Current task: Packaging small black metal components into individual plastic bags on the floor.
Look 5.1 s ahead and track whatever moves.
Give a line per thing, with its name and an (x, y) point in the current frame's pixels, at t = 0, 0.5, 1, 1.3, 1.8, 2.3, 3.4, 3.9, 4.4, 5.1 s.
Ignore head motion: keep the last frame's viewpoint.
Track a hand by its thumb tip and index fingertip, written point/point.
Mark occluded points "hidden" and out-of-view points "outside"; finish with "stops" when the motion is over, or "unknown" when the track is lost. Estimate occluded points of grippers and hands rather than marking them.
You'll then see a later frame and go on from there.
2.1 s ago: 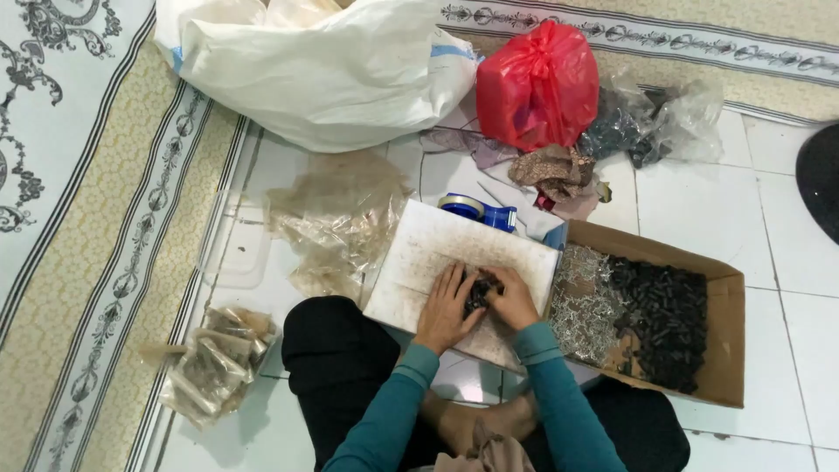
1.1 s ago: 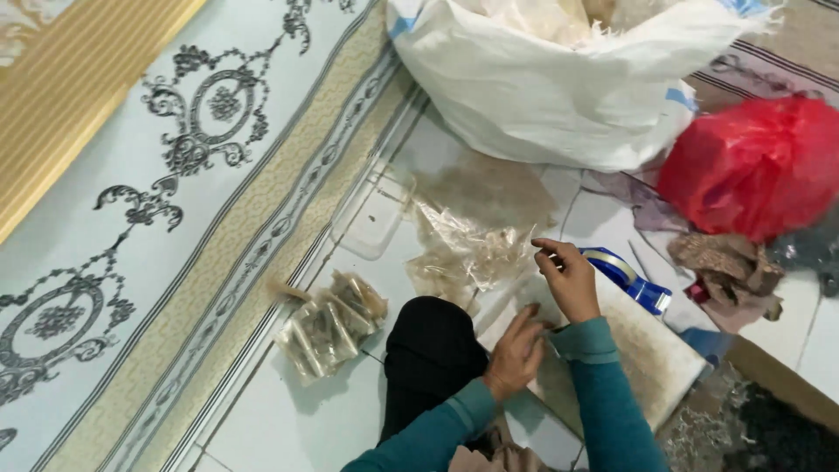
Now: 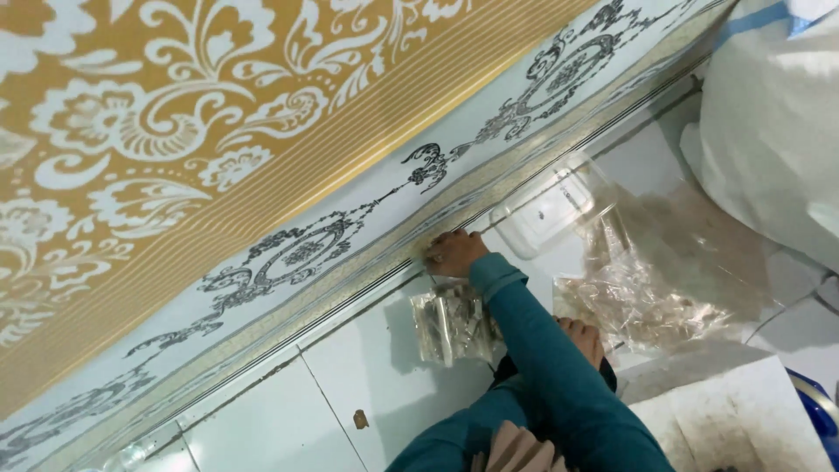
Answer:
small rolled plastic packet: (430, 252) (495, 218) (512, 238) (494, 245) stops
small clear plastic bag: hidden hidden hidden hidden (603, 282) (647, 275) outside outside outside outside
left hand: (564, 339)/(558, 329) (578, 344)/(572, 337) (559, 338)/(556, 344) (575, 338)/(565, 340) (565, 334)/(558, 330) (556, 332)/(548, 329) outside outside outside outside
right hand: (426, 264)/(430, 256) (502, 218)/(496, 214) (494, 254)/(499, 249) (615, 262)/(637, 237) (599, 291)/(616, 280) (675, 303)/(674, 296) outside outside outside outside

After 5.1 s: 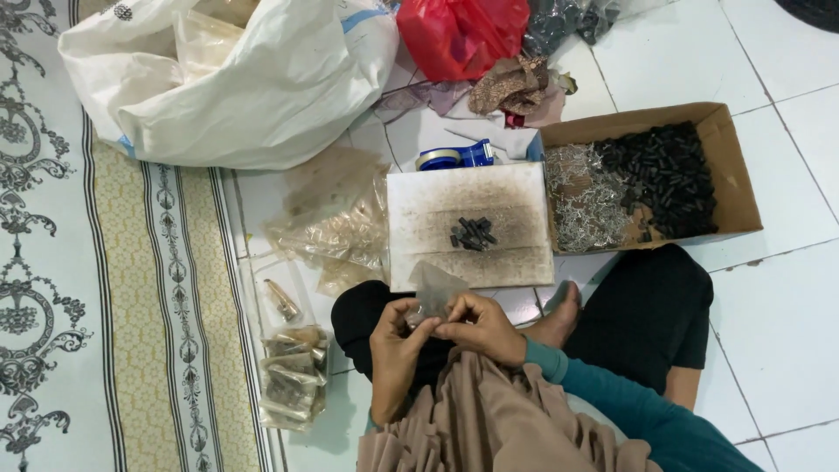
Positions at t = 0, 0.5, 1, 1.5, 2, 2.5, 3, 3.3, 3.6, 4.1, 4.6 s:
small clear plastic bag: (435, 288) (418, 273) (426, 253) (447, 236) (432, 241) (418, 230) (430, 225) (432, 223) (443, 213) (432, 226) (425, 244)
bunch of small black metal components: (472, 233) (464, 233) (466, 239) (464, 253) (458, 250) (454, 248) (450, 240) (454, 239) stops
left hand: (432, 324)/(420, 304) (403, 280)/(395, 257) (410, 246)/(403, 234) (424, 226)/(420, 218) (413, 217)/(415, 214) (403, 206)/(403, 203) (414, 205)/(411, 201) (412, 206)/(409, 202) (412, 209)/(408, 205) (414, 205)/(408, 199) (379, 217)/(377, 209)
right hand: (443, 332)/(457, 326) (475, 213)/(473, 205) (476, 235)/(475, 225) (476, 211)/(482, 196) (425, 254)/(423, 229) (453, 242)/(453, 223) (459, 234)/(453, 228) (468, 233)/(458, 226) (479, 223)/(476, 209) (442, 240)/(442, 227) (453, 226)/(453, 223)

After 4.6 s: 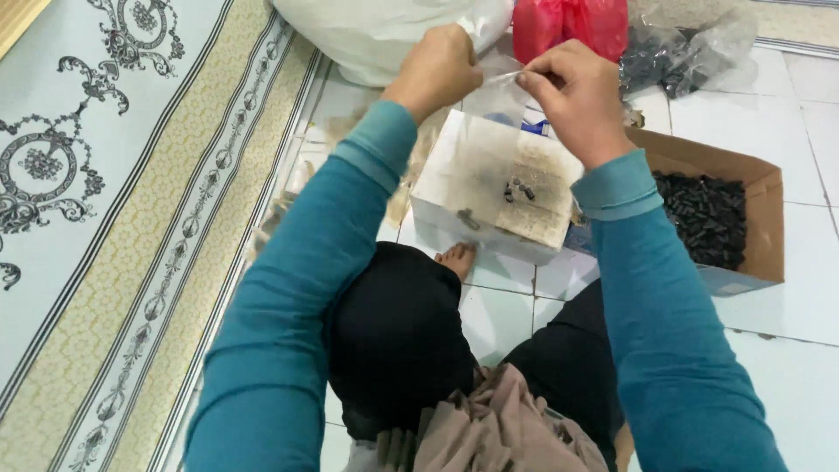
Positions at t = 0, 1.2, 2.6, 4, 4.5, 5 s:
small clear plastic bag: (492, 105) (485, 80) (483, 69) (484, 55) (484, 79) (497, 76)
bunch of small black metal components: (519, 190) (519, 190) (519, 190) (519, 190) (488, 197) (498, 155)
left hand: (464, 72)/(464, 70) (464, 67)/(483, 56) (458, 49)/(480, 33) (461, 48)/(479, 24) (467, 70)/(483, 53) (480, 73)/(497, 57)
right hand: (526, 77)/(527, 75) (522, 190)/(523, 185) (478, 184)/(472, 178) (498, 151)/(514, 143) (493, 182)/(493, 179) (517, 61)/(516, 50)

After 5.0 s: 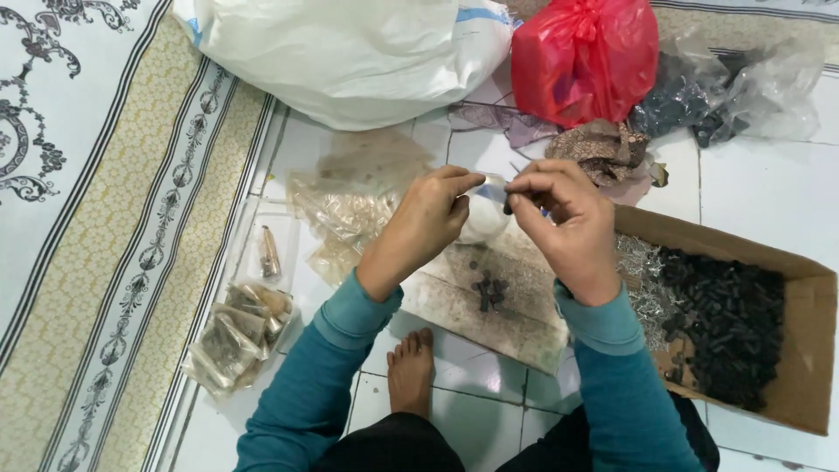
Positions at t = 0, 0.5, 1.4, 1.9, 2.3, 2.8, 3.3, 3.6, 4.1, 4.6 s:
small clear plastic bag: (485, 210) (461, 215) (467, 215) (479, 213) (482, 215) (485, 219) (479, 212) (462, 209) (470, 215) (478, 220)
left hand: (463, 200)/(486, 176) (438, 191)/(463, 164) (441, 189)/(464, 165) (451, 190)/(476, 164) (455, 197)/(480, 172) (459, 202)/(483, 180) (448, 194)/(474, 167) (431, 182)/(460, 160) (439, 188)/(470, 170) (455, 201)/(483, 184)
right hand: (511, 197)/(510, 184) (497, 239)/(497, 225) (496, 284)/(493, 272) (515, 281)/(516, 267) (525, 281)/(524, 276) (535, 279)/(529, 269) (527, 177)/(526, 164) (485, 268)/(487, 248) (486, 278)/(480, 269) (522, 251)/(523, 235)

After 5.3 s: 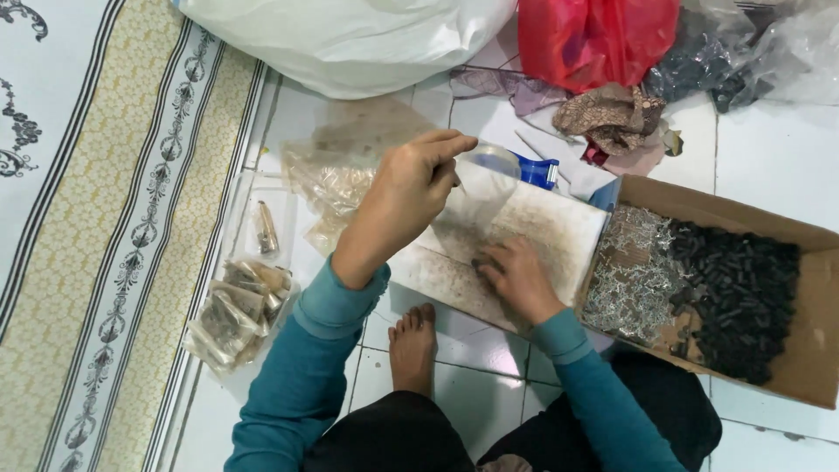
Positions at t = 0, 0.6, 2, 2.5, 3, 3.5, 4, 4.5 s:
small clear plastic bag: (480, 187) (479, 195) (498, 192) (502, 197) (506, 187) (479, 191) stops
bunch of small black metal components: (482, 266) (490, 262) (505, 277) (559, 254) (527, 243) (478, 225) (476, 225) (471, 221)
left hand: (444, 161)/(476, 138) (448, 172)/(479, 147) (465, 168)/(496, 140) (476, 180)/(507, 157) (467, 170)/(499, 143) (481, 152)/(476, 128) (456, 171)/(474, 147) (462, 167)/(465, 157)
right hand: (482, 266)/(482, 251) (484, 265)/(484, 258) (498, 281)/(498, 268) (547, 258)/(549, 240) (559, 195)/(560, 182) (510, 277)/(512, 266) (499, 283)/(501, 267) (499, 272)/(501, 266)

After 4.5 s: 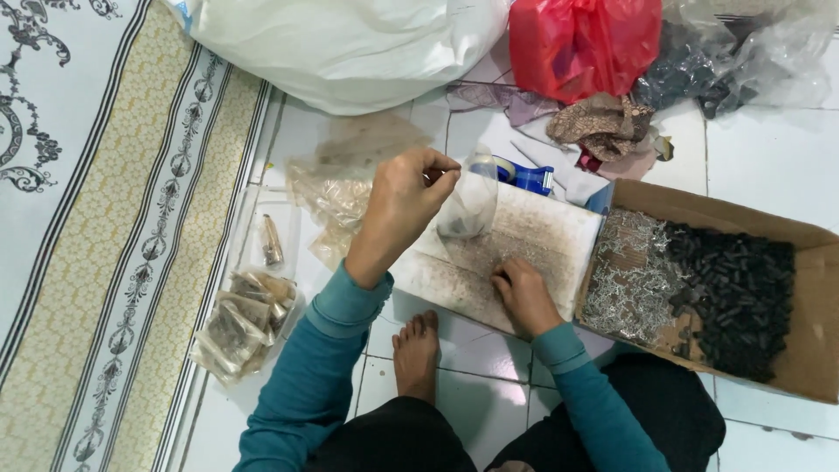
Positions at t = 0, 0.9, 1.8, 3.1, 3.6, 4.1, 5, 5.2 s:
small clear plastic bag: (468, 201) (463, 204) (479, 227) stops
bunch of small black metal components: (461, 227) (451, 229) (476, 203) (479, 207) (479, 209) (481, 214) stops
left hand: (453, 176)/(455, 167) (441, 172)/(443, 167) (465, 258)/(471, 247) (480, 266)/(484, 238) (469, 265)/(473, 252) (465, 245)/(467, 240) (467, 239)/(466, 234) (467, 234)/(465, 226)
right hand: (494, 279)/(496, 273) (467, 248)/(480, 178) (500, 257)/(496, 243) (491, 258)/(483, 248) (477, 285)/(481, 253) (500, 252)/(498, 246) (501, 239)/(508, 241) (498, 233)/(513, 233)

